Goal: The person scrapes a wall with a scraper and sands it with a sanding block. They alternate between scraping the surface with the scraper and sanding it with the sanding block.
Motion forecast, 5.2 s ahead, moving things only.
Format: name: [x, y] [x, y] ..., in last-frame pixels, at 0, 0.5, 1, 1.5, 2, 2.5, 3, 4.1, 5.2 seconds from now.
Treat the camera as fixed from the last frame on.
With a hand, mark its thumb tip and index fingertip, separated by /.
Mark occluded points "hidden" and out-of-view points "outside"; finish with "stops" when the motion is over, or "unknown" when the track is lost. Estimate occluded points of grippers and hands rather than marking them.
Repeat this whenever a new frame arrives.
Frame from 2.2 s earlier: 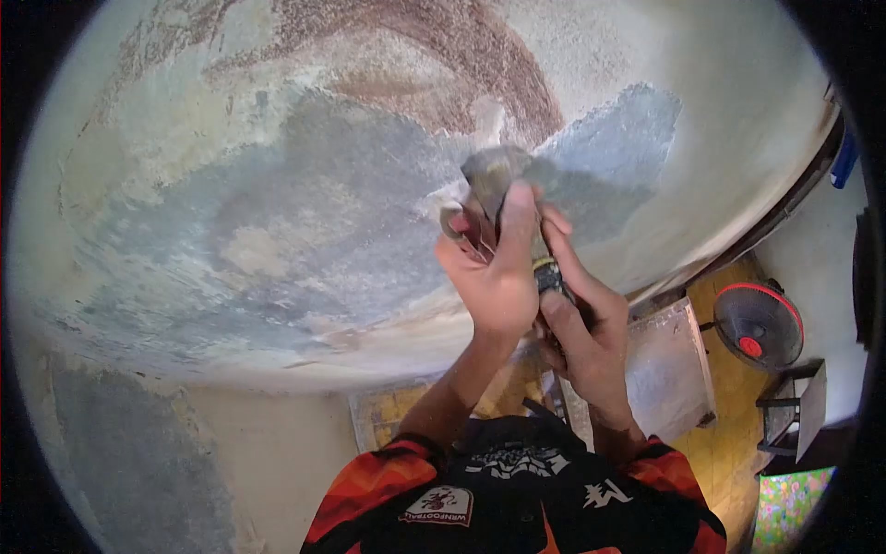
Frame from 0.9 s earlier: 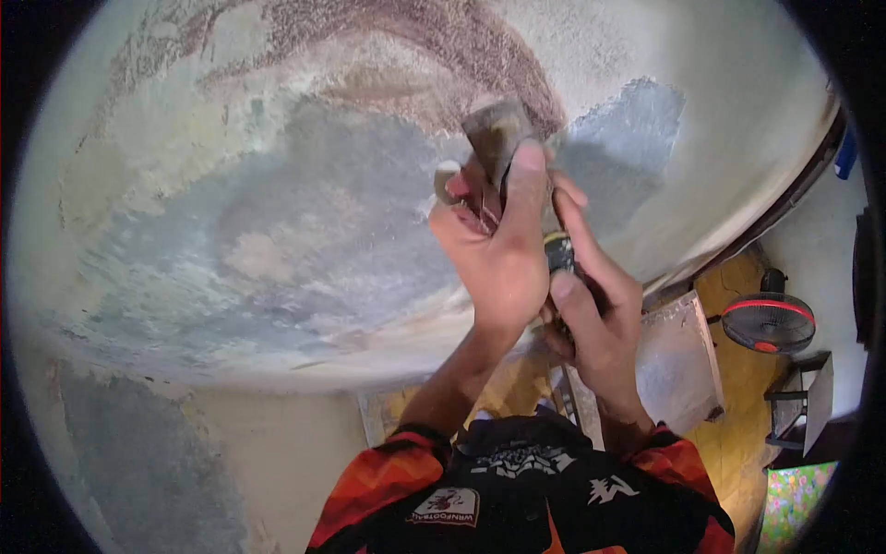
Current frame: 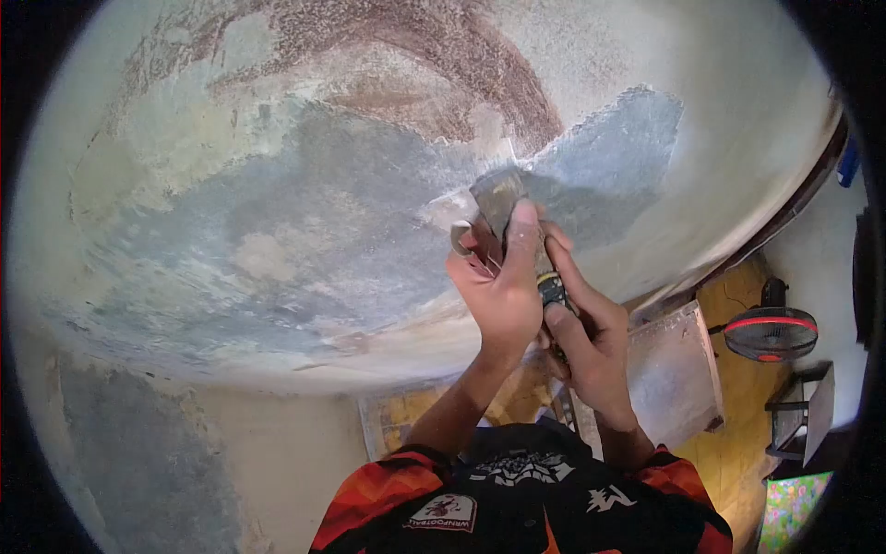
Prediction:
metal scraper with black and yellow handle: [539, 260] [537, 257] [540, 244] [544, 237] [509, 350] [531, 387] [533, 272] [543, 259] [552, 262]
folded reddish-brown sandpaper: [478, 247] [470, 243] [466, 226] [466, 212] [459, 353] [460, 386] [492, 298] [486, 249] [495, 250]
left hand: [523, 198]/[539, 208] [515, 187]/[524, 193] [526, 175]/[543, 190] [529, 170]/[551, 193] [484, 336]/[474, 335] [470, 388]/[464, 386] [525, 271]/[541, 219] [527, 187]/[536, 177] [537, 222]/[541, 216]
right hand: [553, 302]/[553, 232] [551, 304]/[547, 236] [559, 299]/[554, 226] [562, 300]/[558, 221] [531, 376]/[518, 335] [552, 419]/[537, 380] [569, 334]/[563, 262] [569, 311]/[553, 249] [576, 314]/[561, 258]

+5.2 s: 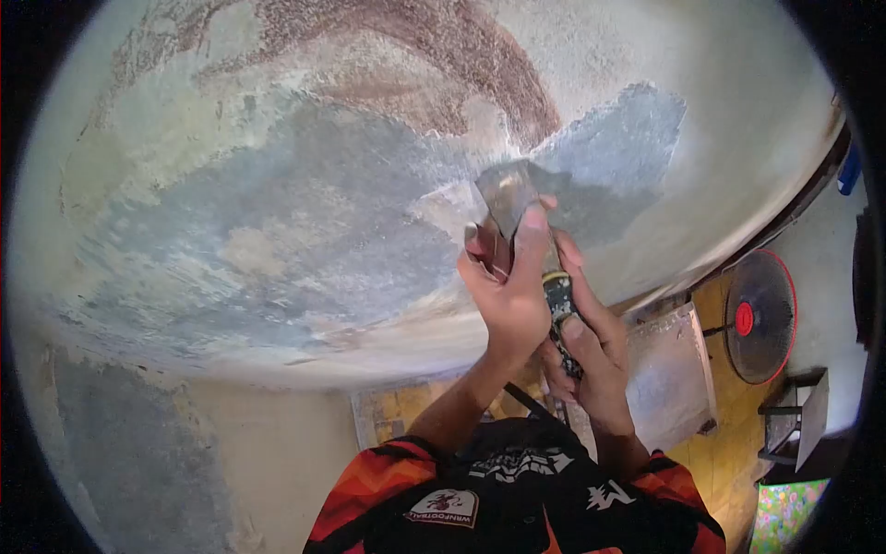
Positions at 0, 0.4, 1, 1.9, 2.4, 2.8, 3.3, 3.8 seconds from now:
metal scraper with black and yellow handle: [547, 263] [551, 253] [542, 254] [550, 253] [549, 249] [550, 245] [545, 227] [541, 245]
folded reddish-brown sandpaper: [489, 249] [489, 244] [481, 246] [485, 238] [484, 237] [482, 228] [472, 207] [470, 228]
left hand: [533, 222]/[537, 215] [539, 195]/[549, 193] [529, 192]/[540, 191] [539, 203]/[551, 203] [538, 197]/[551, 194] [541, 182]/[556, 184] [533, 172]/[544, 170] [529, 187]/[542, 189]
right hand: [571, 317]/[556, 259] [572, 312]/[559, 251] [567, 309]/[557, 246] [571, 317]/[561, 252] [575, 306]/[556, 248] [576, 308]/[564, 240] [576, 299]/[555, 232] [572, 310]/[555, 240]

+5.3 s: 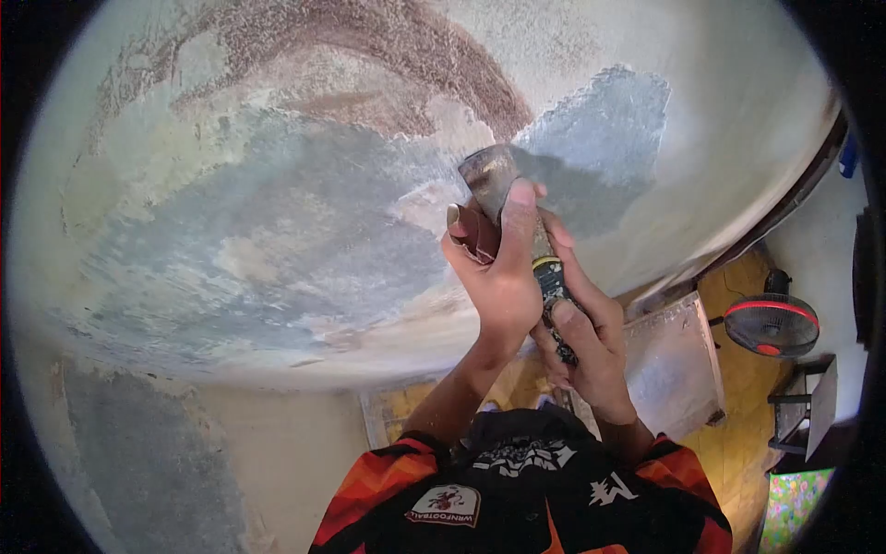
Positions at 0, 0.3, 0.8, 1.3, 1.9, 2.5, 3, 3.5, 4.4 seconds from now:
metal scraper with black and yellow handle: [537, 245] [531, 225] [527, 224] [532, 247] [530, 232] [573, 383] [551, 275] [555, 253] [548, 238]
folded reddish-brown sandpaper: [473, 234] [460, 210] [452, 204] [467, 233] [458, 210] [457, 423] [492, 317] [498, 238] [487, 221]
left hand: [528, 185]/[543, 193] [526, 176]/[530, 186] [516, 174]/[531, 190] [522, 191]/[538, 207] [517, 161]/[528, 184] [464, 423]/[458, 422] [518, 306]/[536, 291] [547, 202]/[565, 220] [543, 185]/[563, 216]
right hand: [562, 302]/[548, 242] [557, 289]/[544, 228] [552, 301]/[545, 236] [554, 309]/[550, 248] [550, 294]/[544, 228] [582, 402]/[581, 379] [564, 342]/[573, 273] [574, 313]/[574, 249] [563, 306]/[567, 237]

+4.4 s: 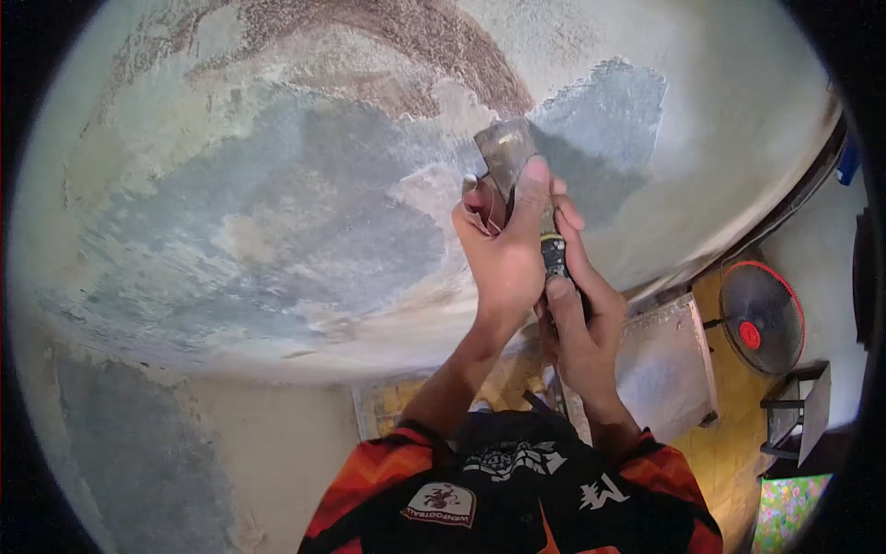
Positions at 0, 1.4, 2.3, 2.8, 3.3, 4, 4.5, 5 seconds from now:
metal scraper with black and yellow handle: [544, 223] [559, 220] [577, 217] [581, 226] [578, 233] [574, 218] [580, 220] [573, 217]
folded reddish-brown sandpaper: [485, 204] [499, 201] [520, 181] [525, 188] [522, 190] [518, 184] [521, 175] [514, 181]
left hand: [540, 169]/[559, 201] [556, 151]/[574, 174] [579, 148]/[592, 183] [578, 171]/[585, 199] [581, 143]/[586, 166] [579, 146]/[588, 177] [580, 137]/[589, 165] [572, 136]/[585, 171]
right hand: [558, 291]/[563, 224] [577, 264]/[584, 204] [583, 278]/[587, 219] [583, 283]/[587, 227] [581, 281]/[598, 217] [577, 260]/[594, 200] [583, 279]/[600, 216] [580, 273]/[592, 215]

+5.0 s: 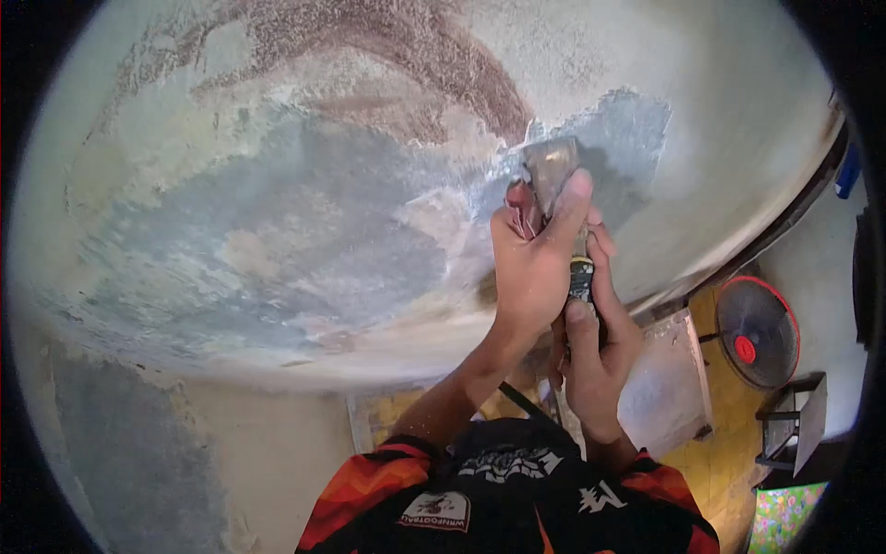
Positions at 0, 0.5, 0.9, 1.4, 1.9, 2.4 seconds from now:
metal scraper with black and yellow handle: [577, 245] [574, 252] [578, 245] [572, 248] [522, 385] [512, 404]
folded reddish-brown sandpaper: [522, 209] [520, 217] [522, 206] [516, 210] [469, 387] [432, 430]
left hand: [581, 166]/[591, 200] [580, 181]/[588, 205] [580, 174]/[583, 208] [569, 175]/[577, 204] [482, 385]/[466, 393] [441, 434]/[435, 437]
right hand: [582, 299]/[595, 241] [579, 298]/[594, 237] [579, 305]/[586, 250] [575, 305]/[587, 240] [534, 402]/[528, 369] [517, 427]/[517, 400]

